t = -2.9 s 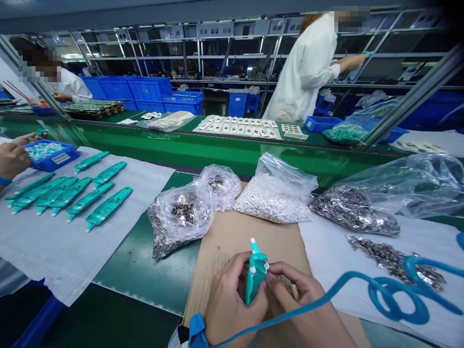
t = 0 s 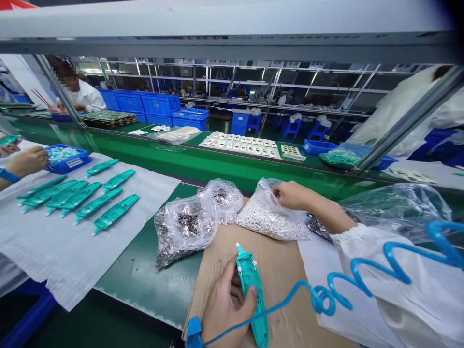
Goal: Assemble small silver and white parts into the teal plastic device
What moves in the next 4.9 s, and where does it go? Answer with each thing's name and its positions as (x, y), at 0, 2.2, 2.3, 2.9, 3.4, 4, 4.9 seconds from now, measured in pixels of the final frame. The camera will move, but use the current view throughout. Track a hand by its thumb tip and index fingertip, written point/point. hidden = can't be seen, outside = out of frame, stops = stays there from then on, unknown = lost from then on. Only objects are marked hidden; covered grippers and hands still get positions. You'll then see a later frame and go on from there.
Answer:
teal plastic device shell: (252, 295) (251, 289) (251, 290) (250, 287) (253, 280) stops
small silver metal part: hidden hidden hidden hidden (262, 287) (260, 279) (256, 279)
left hand: (253, 284)/(246, 256) (257, 294)/(238, 247) (257, 296)/(238, 248) (256, 293)/(240, 247) (258, 292)/(233, 242) (254, 285)/(261, 272) (252, 279)/(259, 276)

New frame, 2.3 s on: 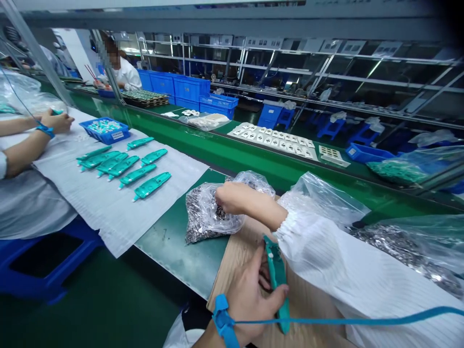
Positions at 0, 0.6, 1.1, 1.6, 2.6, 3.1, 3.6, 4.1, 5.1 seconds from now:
teal plastic device shell: (278, 282) (277, 279) (282, 273) (282, 274) (282, 274) (281, 273) stops
small silver metal part: hidden hidden (289, 282) (289, 274) (286, 273) (283, 272) (282, 272) hidden hidden
left hand: (285, 289)/(265, 240) (285, 287)/(268, 240) (287, 286)/(261, 234) (283, 279)/(290, 268) (282, 273)/(289, 272) (289, 294)/(285, 261) (293, 302)/(287, 260) (288, 297)/(283, 262) (284, 287)/(281, 261)
right hand: (225, 206)/(223, 207) (245, 199)/(243, 200) (298, 290)/(296, 294) (295, 277)/(294, 282) (288, 272)/(286, 275) (289, 276)/(289, 282) (290, 280)/(283, 285) (250, 187)/(252, 193) (245, 189)/(247, 184)

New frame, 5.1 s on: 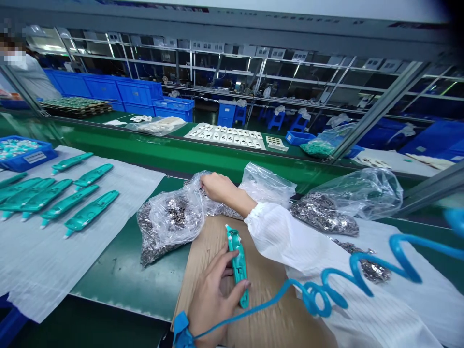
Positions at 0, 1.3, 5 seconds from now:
left hand: (244, 279)/(240, 254) (245, 281)/(242, 253) (242, 308)/(240, 260)
right hand: (202, 193)/(204, 187) (246, 264)/(242, 266) (330, 280)/(314, 274)

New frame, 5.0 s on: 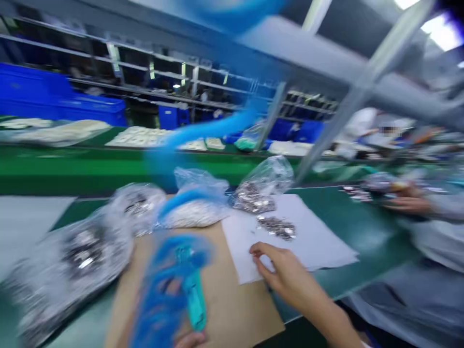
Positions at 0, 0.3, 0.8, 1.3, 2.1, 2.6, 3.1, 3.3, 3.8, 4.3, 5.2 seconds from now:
teal plastic device shell: (192, 288) (191, 289) (193, 285) (194, 285) (194, 291) (195, 291) (193, 292) (190, 291) (194, 300) stops
small wooden stick: hidden hidden hidden hidden (205, 268) (202, 273) (198, 276) (207, 270) (202, 280) (202, 285) (223, 278)
left hand: (193, 331)/(186, 277) (211, 342)/(191, 273) (209, 334)/(192, 282) (208, 334)/(192, 285) (214, 344)/(196, 290) (214, 341)/(196, 293) (215, 346)/(195, 295) outside/(191, 298) (203, 325)/(194, 305) (201, 317)/(193, 309) (200, 326)/(197, 306)
right hand: (259, 260)/(249, 259) (232, 291)/(218, 289) (211, 321)/(210, 339) (211, 320)/(209, 336) (207, 230)/(203, 229) (199, 247)/(197, 240) (197, 250)/(202, 253) (208, 240)/(211, 243) (203, 246)/(205, 249) (200, 252)/(200, 254) (226, 254)/(226, 259)

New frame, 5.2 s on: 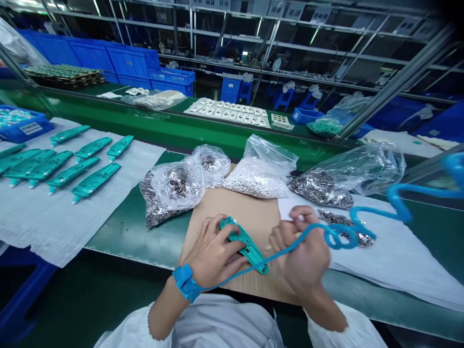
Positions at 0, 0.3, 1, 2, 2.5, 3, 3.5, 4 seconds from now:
teal plastic device shell: (246, 246) (247, 247) (248, 251) (249, 247) (249, 251) (249, 253) (251, 255) (240, 239)
small wooden stick: (284, 235) (293, 264) (288, 264) (288, 270) hidden hidden hidden hidden
right hand: (291, 218)/(292, 221) (301, 241)/(304, 244) (296, 245)/(296, 250) (292, 251)/(293, 261) (273, 240)/(259, 251) (249, 232)/(243, 234) (239, 225)/(238, 233) (242, 229)/(238, 232)

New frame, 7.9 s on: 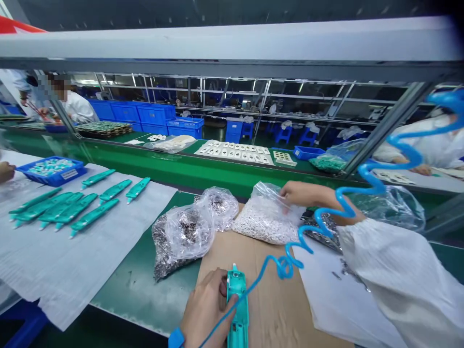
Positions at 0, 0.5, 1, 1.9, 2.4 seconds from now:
teal plastic device shell: (238, 309) (240, 305) (243, 304) (247, 313) (246, 312)
small white plastic part: hidden hidden (292, 191) (284, 232) (280, 254)
left hand: (227, 294)/(231, 284) (236, 284)/(233, 271) (241, 283)/(234, 261) (246, 281)/(235, 261) (245, 282)/(236, 262)
right hand: (281, 189)/(285, 193) (261, 194)/(263, 190) (296, 195)/(299, 198) (305, 262)/(292, 262) (288, 256)/(286, 258)

